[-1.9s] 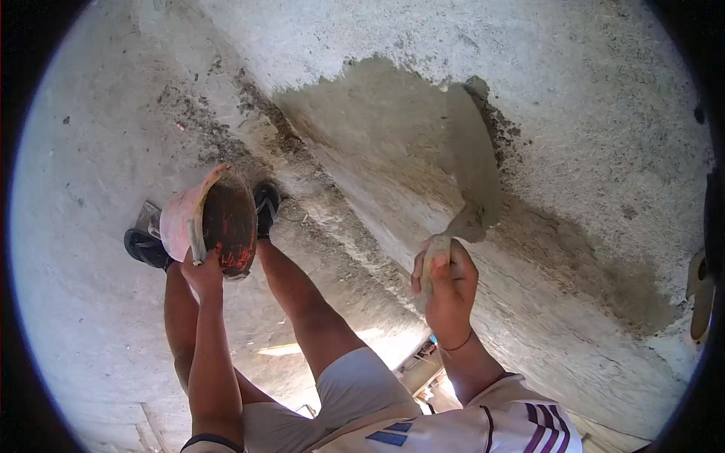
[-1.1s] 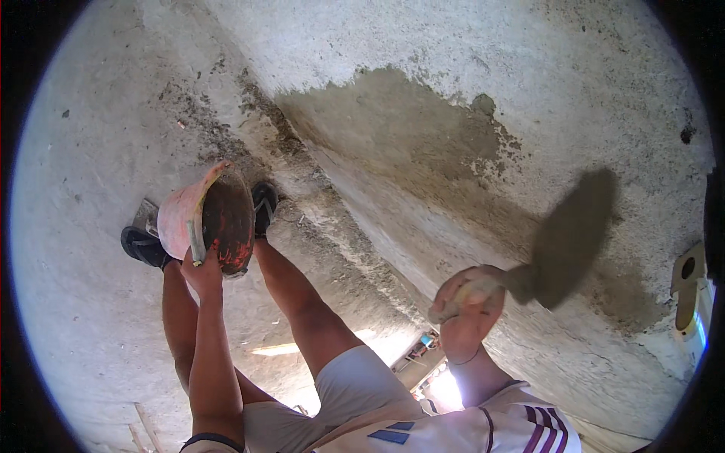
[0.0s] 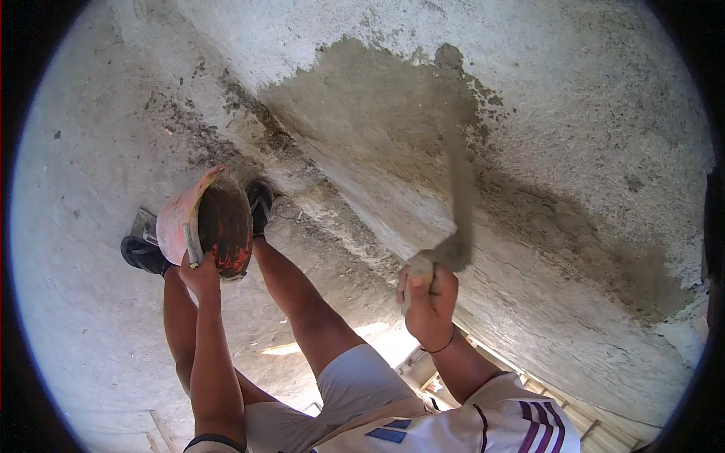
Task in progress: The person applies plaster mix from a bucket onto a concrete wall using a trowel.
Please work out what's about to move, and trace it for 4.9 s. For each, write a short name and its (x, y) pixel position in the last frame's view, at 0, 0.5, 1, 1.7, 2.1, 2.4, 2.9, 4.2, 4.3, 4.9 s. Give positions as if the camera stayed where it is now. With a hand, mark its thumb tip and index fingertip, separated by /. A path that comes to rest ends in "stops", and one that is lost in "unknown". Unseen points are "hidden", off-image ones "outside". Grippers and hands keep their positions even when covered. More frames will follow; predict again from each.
pink plaster bucket: (208, 224) (213, 224) (214, 226) (216, 227) (217, 228) (215, 227) (214, 228) (170, 412) outside hidden
pointed plastering trowel: (460, 204) (458, 211) (479, 229) (423, 206) (471, 222) (467, 192) (477, 227) outside hidden hidden
left hand: (204, 253)/(200, 249) (209, 253)/(203, 249) (211, 255)/(206, 250) (213, 254)/(208, 251) (214, 254)/(208, 252) (213, 255)/(207, 251) (211, 257)/(206, 252) (169, 433)/(153, 421) unknown
right hand: (413, 277)/(408, 270) (414, 277)/(411, 272) (439, 287)/(431, 272) (401, 272)/(405, 263) (421, 294)/(420, 280) (425, 267)/(422, 257) (433, 292)/(426, 278) outside unknown

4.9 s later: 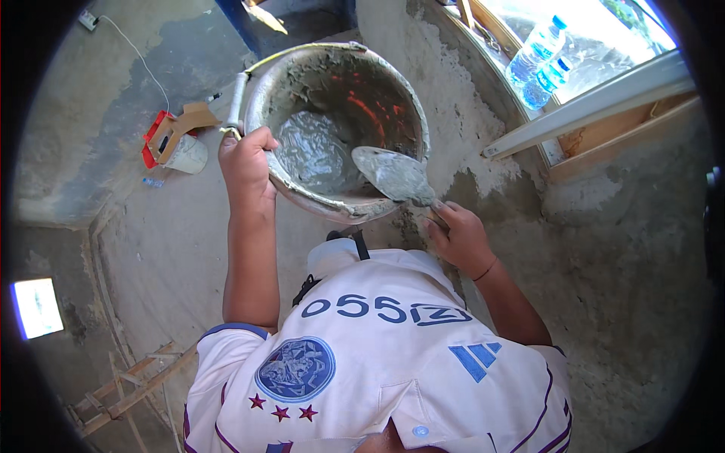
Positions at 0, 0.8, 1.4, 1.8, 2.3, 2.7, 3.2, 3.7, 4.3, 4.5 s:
pink plaster bucket: (336, 133) (375, 138) (367, 150) (365, 150) (375, 162) (373, 155) (377, 163) (364, 186) (357, 229) (358, 225)
pointed plastering trowel: (400, 181) (486, 206) (370, 193) (377, 184) (380, 140) (373, 131) (399, 161) (434, 222) (463, 205) (464, 198)
left hand: (268, 135)/(256, 128) (320, 124)/(317, 106) (319, 141)/(310, 131) (314, 146)/(307, 134) (324, 147)/(318, 133) (323, 140)/(316, 126) (331, 147)/(324, 137) (327, 197)/(325, 190) (332, 237)/(331, 235) (333, 236)/(331, 234)
right hand: (431, 224)/(436, 205) (492, 256)/(499, 247) (404, 216)/(415, 214) (406, 206)/(414, 201) (410, 178)/(417, 164) (416, 176)/(418, 151) (448, 207)/(447, 182) (439, 263)/(449, 255) (443, 232)/(445, 238) (443, 223)/(446, 224)

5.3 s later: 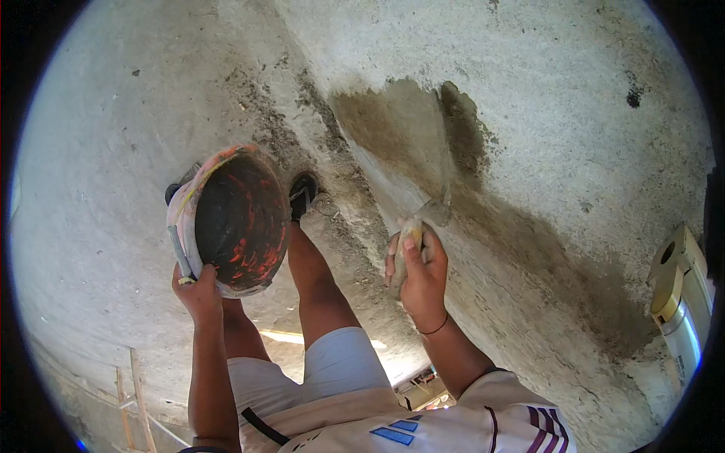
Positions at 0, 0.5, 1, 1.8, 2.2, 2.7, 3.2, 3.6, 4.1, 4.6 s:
pink plaster bucket: (230, 221) (226, 216) (230, 218) (229, 215) (230, 212) (232, 207) (232, 206) (230, 207) (223, 208) (222, 208)
pointed plastering trowel: (443, 176) (443, 189) (450, 182) (450, 178) (454, 172) (447, 169) (426, 160) (424, 169) (444, 144) (426, 145)
left hand: (205, 266)/(200, 259) (204, 262)/(198, 253) (206, 261)/(202, 254) (208, 259)/(201, 249) (208, 256)/(204, 248) (210, 251)/(205, 245) (210, 251)/(206, 244) (207, 251)/(203, 244) stops
right hand: (411, 238)/(401, 231) (416, 247)/(407, 238) (422, 243)/(409, 232) (426, 239)/(412, 230) (428, 234)/(419, 225) (422, 237)/(414, 221) (419, 227)/(415, 213) (413, 239)/(416, 219) (439, 214)/(425, 214) (415, 210)/(407, 203)

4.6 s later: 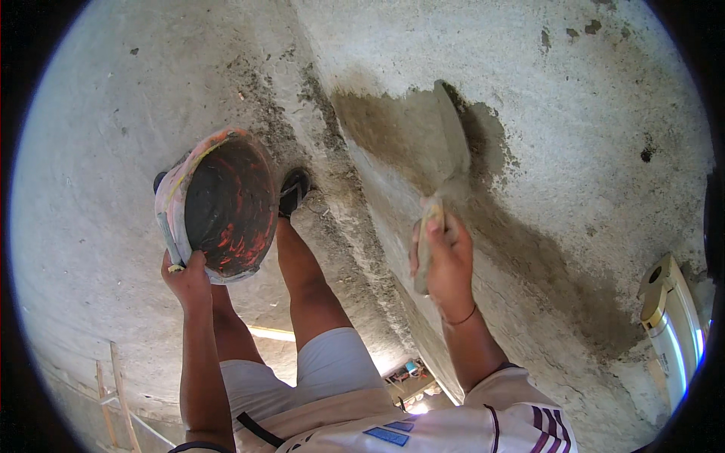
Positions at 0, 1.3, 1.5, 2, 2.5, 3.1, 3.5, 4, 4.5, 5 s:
pointed plastering trowel: (446, 159) (406, 163) (425, 157) (438, 154) (434, 153) (397, 192) (423, 157) (402, 179) (447, 164) (495, 137)
right hand: (432, 224)/(421, 215) (397, 219)/(397, 204) (415, 215)/(412, 198) (426, 218)/(421, 202) (423, 212)/(416, 197) (392, 252)/(396, 234) (420, 209)/(413, 201) (390, 235)/(395, 222) (419, 231)/(428, 209) (447, 229)/(460, 198)

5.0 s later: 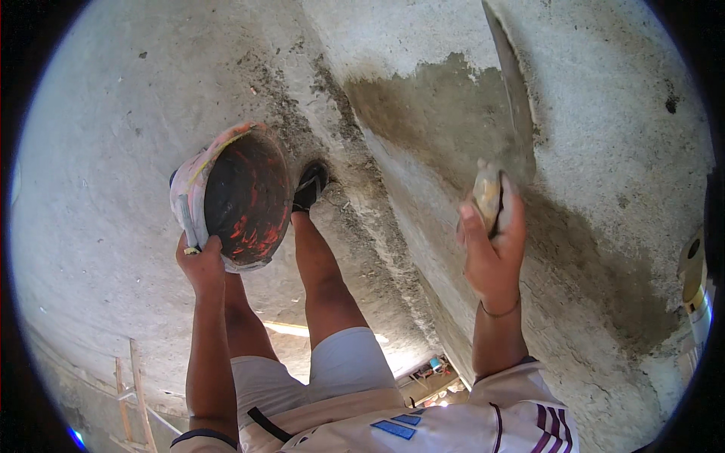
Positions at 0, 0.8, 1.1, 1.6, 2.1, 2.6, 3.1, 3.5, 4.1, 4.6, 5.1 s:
pink plaster bucket: (233, 197) (239, 198) (235, 200) (236, 197) (240, 197) (240, 195) (248, 196) (245, 199) (241, 201) (234, 200) (226, 202)
pointed plastering trowel: (510, 108) (462, 177) (583, 170) (450, 167) (426, 194) (536, 151) (416, 172) (439, 141) (463, 137) (421, 169) (447, 85)
right hand: (463, 208)/(476, 175) (462, 254)/(465, 225) (503, 256)/(518, 218) (443, 233)/(451, 209) (424, 265)/(426, 245) (482, 247)/(492, 220) (401, 220)/(403, 220) (419, 233)/(430, 209) (455, 215)/(453, 201) (420, 216)/(424, 207) (435, 170)/(444, 143)

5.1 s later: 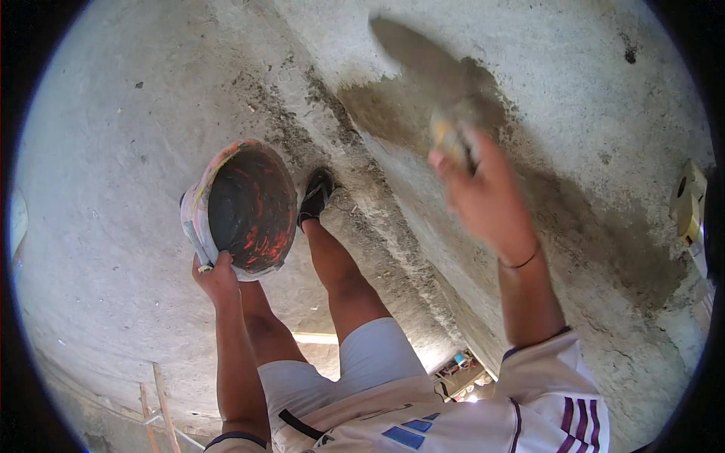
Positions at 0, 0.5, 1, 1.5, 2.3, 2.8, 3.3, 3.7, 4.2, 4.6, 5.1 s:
pink plaster bucket: (241, 211) (242, 212) (244, 207) (247, 208) (235, 376) outside hidden hidden hidden hidden hidden
pointed plastering trowel: (433, 79) (414, 112) (393, 164) (310, 241) (415, 207) (424, 246) (544, 377) (512, 428) (576, 438) (511, 379) (594, 361)
left hand: (222, 252)/(218, 247) (225, 249)/(220, 242) (225, 247)/(221, 239) (221, 247)/(217, 242) outside unknown
right hand: (432, 158)/(438, 133) (418, 140)/(415, 145) (400, 218)/(405, 203) (343, 281)/(343, 260) (413, 248)/(416, 231) (442, 275)/(452, 253) (519, 388)/(527, 358) (506, 399)/(529, 366) (548, 420)/(529, 413) (539, 360)/(513, 361) (569, 368)/(560, 341)

